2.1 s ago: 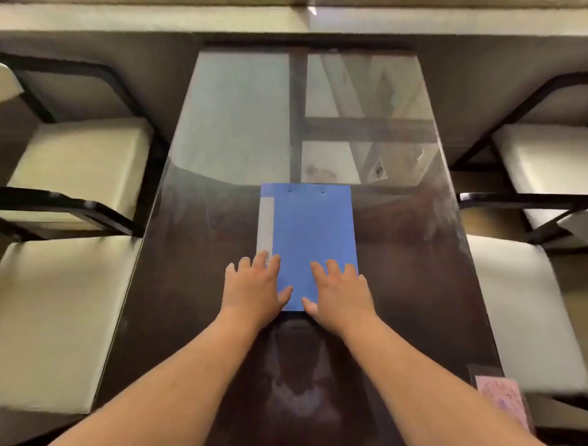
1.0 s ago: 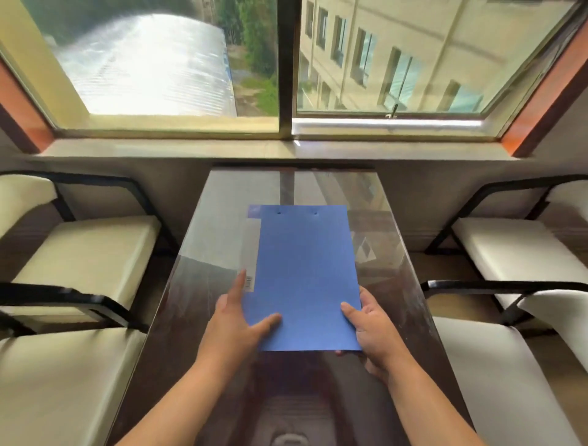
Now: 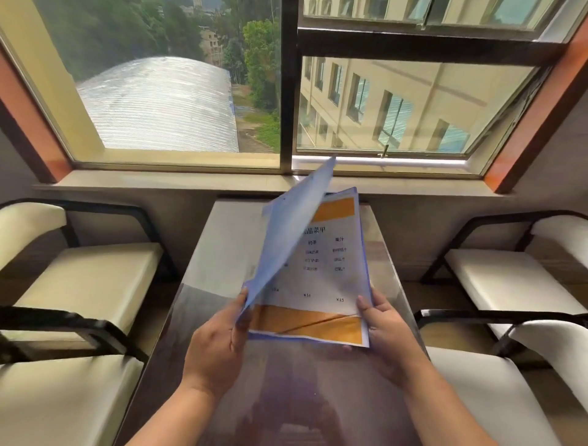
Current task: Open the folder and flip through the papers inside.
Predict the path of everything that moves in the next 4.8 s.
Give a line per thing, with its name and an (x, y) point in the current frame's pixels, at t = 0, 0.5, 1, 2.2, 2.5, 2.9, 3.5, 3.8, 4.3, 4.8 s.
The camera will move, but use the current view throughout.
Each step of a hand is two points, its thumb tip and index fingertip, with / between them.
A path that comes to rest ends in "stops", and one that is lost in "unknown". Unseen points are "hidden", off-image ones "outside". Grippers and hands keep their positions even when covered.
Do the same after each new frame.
blue folder: (301, 265) (253, 253) (250, 254) (268, 256) (270, 255) (262, 256) (265, 245) (266, 244) (277, 243) (266, 246)
drink menu pages: (317, 271) (315, 253) (311, 255) (284, 256) (284, 256) (278, 255) (280, 244) (282, 241) (290, 240) (284, 245)
left hand: (248, 313)/(252, 300) (211, 294)/(227, 318) (331, 316)/(304, 286) (195, 285)/(212, 300) (192, 298)/(200, 307) (293, 304)/(278, 293) (339, 310)/(317, 287) (314, 289)/(304, 297) (233, 275)/(225, 295) (222, 296)/(224, 286)
right hand: (352, 294)/(347, 282) (361, 287)/(350, 276) (352, 286)/(341, 276) (372, 289)/(357, 280) (377, 288)/(361, 279) (368, 286)/(351, 278) (372, 278)/(352, 272) (372, 275)/(355, 270) (386, 275)/(367, 265) (379, 278)/(362, 270)

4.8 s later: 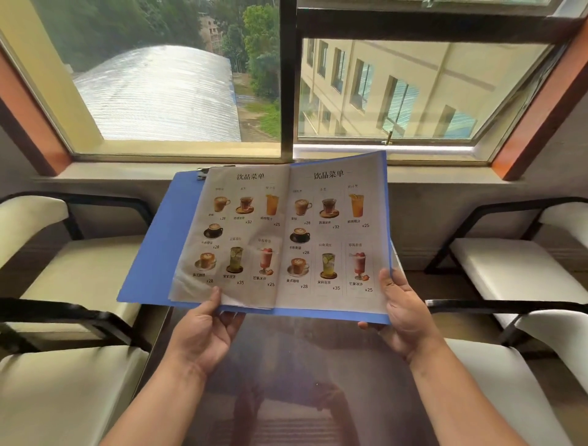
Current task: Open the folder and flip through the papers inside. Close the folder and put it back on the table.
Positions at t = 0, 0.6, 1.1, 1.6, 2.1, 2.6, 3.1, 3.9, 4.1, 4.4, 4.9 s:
blue folder: (265, 237) (258, 237) (256, 237) (318, 235) (313, 235) (312, 308) outside outside outside outside outside
left hand: (219, 289)/(222, 279) (216, 291)/(220, 281) (218, 285)/(225, 278) (284, 292)/(256, 256) (265, 280)/(251, 264) (274, 359)/(256, 350) outside outside outside outside outside
right hand: (381, 270)/(364, 261) (382, 271)/(363, 262) (380, 273)/(363, 263) (358, 279)/(354, 262) (363, 270)/(349, 259) (361, 344)/(361, 347) outside outside outside outside outside

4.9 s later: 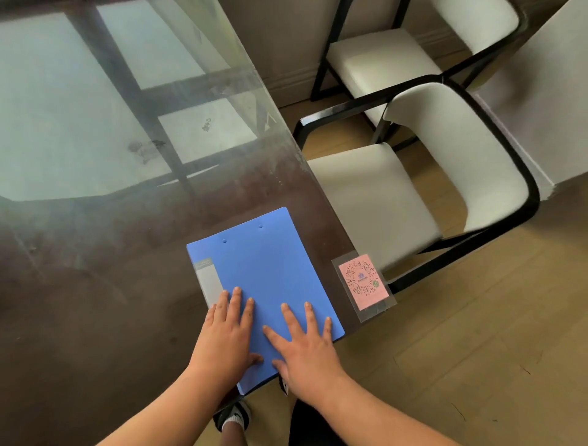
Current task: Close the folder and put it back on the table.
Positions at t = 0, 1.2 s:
blue folder: (264, 294) (279, 288)
left hand: (266, 349)/(248, 292) (283, 342)/(265, 284)
right hand: (273, 356)/(267, 322) (288, 350)/(282, 315)

